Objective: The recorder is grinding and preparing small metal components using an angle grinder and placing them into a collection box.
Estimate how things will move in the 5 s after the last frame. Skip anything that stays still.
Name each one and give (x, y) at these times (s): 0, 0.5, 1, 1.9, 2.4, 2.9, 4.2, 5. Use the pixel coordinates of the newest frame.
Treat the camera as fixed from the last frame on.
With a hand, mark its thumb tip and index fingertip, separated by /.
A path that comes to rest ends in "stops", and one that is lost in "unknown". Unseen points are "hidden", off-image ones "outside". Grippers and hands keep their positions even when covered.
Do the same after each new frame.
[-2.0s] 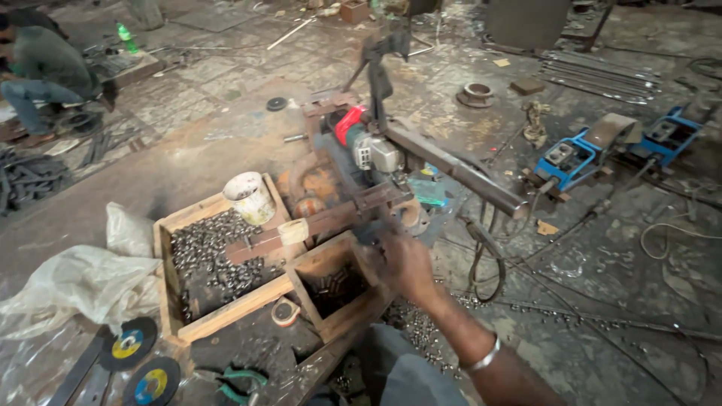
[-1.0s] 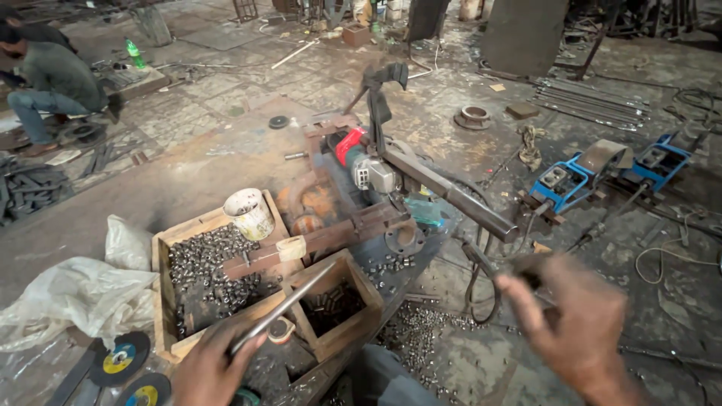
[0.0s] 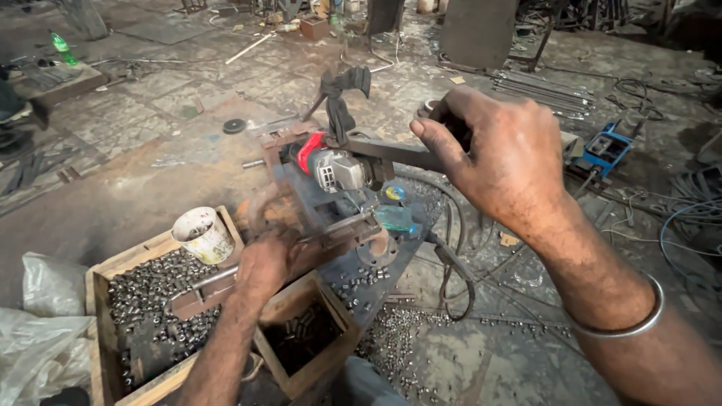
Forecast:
angle grinder with lever handle: (347, 169) (346, 175) (344, 192) (343, 192) (344, 192) (343, 191) (343, 194) (347, 186)
shiny metal tube: (276, 257) (279, 258) (291, 247) (291, 245) (288, 245) (289, 245) (289, 247) (288, 253)
left hand: (302, 248)/(297, 239) (305, 248)/(301, 238) (316, 241)/(293, 249) (303, 237)/(295, 242) (297, 230)/(293, 220) (311, 234)/(299, 220) (316, 241)/(304, 238) (298, 255)/(287, 250)
right hand: (415, 129)/(450, 125) (416, 166)/(441, 154) (434, 265)/(428, 258) (412, 271)/(406, 258) (413, 275)/(399, 254) (410, 277)/(403, 260) (410, 285)/(407, 268) (447, 157)/(473, 166)

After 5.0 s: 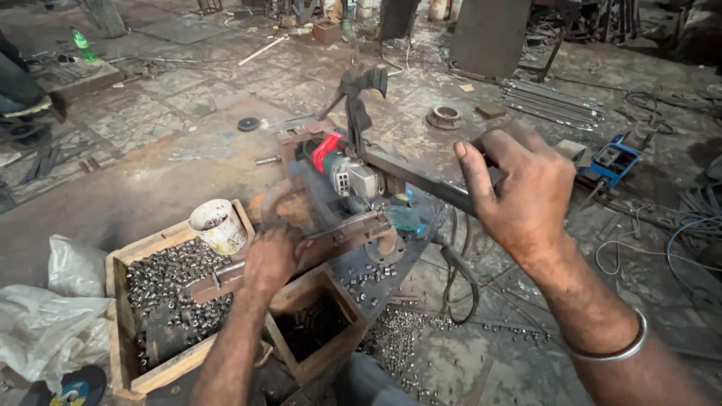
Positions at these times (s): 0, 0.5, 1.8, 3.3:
angle grinder with lever handle: (360, 177) (361, 179) (330, 184) (330, 184)
shiny metal tube: (299, 241) (281, 248) outside outside
left hand: (309, 243)/(299, 238) (286, 251)/(275, 244) outside outside
right hand: (459, 147)/(482, 156) (465, 156)/(486, 166) outside/(218, 405) outside

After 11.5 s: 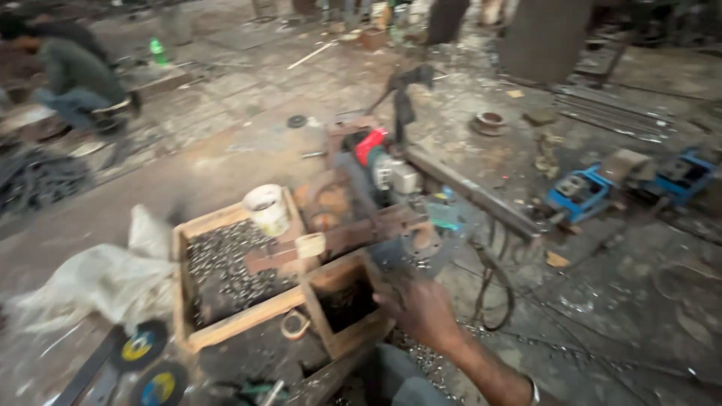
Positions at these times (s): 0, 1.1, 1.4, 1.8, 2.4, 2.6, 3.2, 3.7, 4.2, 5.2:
angle grinder with lever handle: (399, 176) (399, 176) (403, 173) (408, 164) (406, 170) (403, 180) (400, 189) stops
shiny metal tube: hidden (324, 275) (322, 251) (339, 229) stops
right hand: (377, 298)/(386, 281) (531, 274)/(557, 261) (486, 186)/(504, 176) (487, 133)/(507, 120) (471, 172)/(499, 154) (477, 219)/(480, 197) (482, 261)/(468, 254) (470, 258)/(462, 250) (466, 262)/(454, 245) (466, 265)/(461, 248)

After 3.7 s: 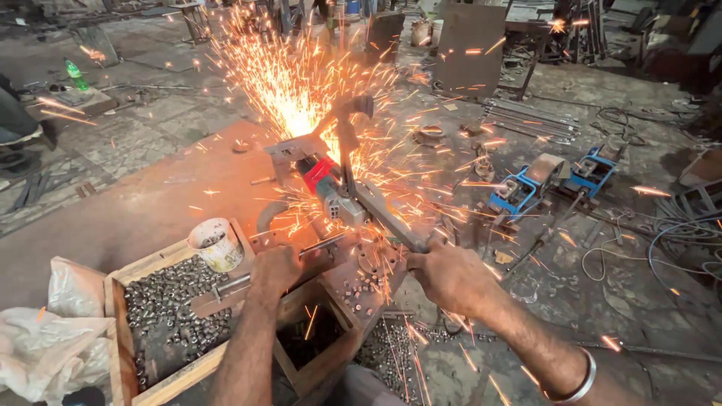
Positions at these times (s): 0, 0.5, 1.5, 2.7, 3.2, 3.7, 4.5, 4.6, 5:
angle grinder with lever handle: (346, 208) (343, 208) (344, 208) (342, 214) (348, 197) (360, 201) (280, 239) stops
shiny metal tube: (293, 256) (289, 255) (292, 257) (294, 258) (297, 256) (300, 272) outside outside outside
left hand: (316, 252)/(298, 258) (309, 251)/(299, 247) (316, 251)/(300, 252) (316, 255)/(301, 257) (312, 261)/(302, 255) (308, 275)/(298, 266) outside outside outside
right hand: (417, 276)/(409, 268) (413, 280)/(402, 263) (414, 282)/(408, 265) (415, 289)/(410, 273) (435, 189)/(455, 182) (438, 181)/(452, 177) outside outside outside

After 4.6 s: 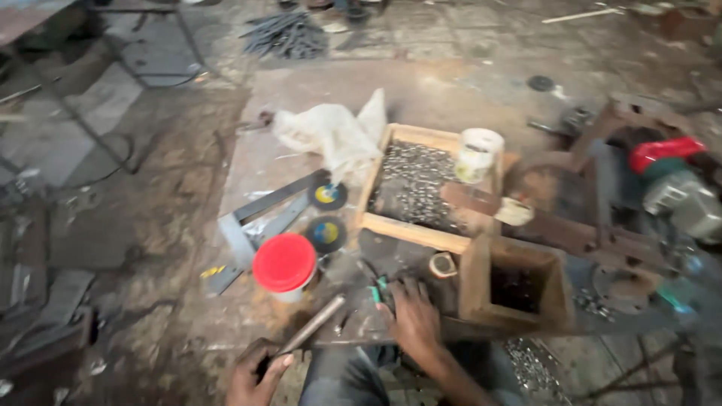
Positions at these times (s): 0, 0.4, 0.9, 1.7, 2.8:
shiny metal tube: (305, 332) (314, 331) (317, 327) (319, 330) (298, 308)
green-handled pliers: (377, 284) (401, 283) (415, 317) (408, 324) (425, 298)
left hand: (287, 358)/(281, 358) (300, 354)/(287, 356) (307, 348)/(287, 344) (308, 349)/(285, 344) (279, 340)/(263, 330)
right hand: (380, 309)/(393, 289) (398, 293)/(401, 294) (418, 342)/(415, 317) (416, 355)/(398, 304) (423, 329)/(417, 321)

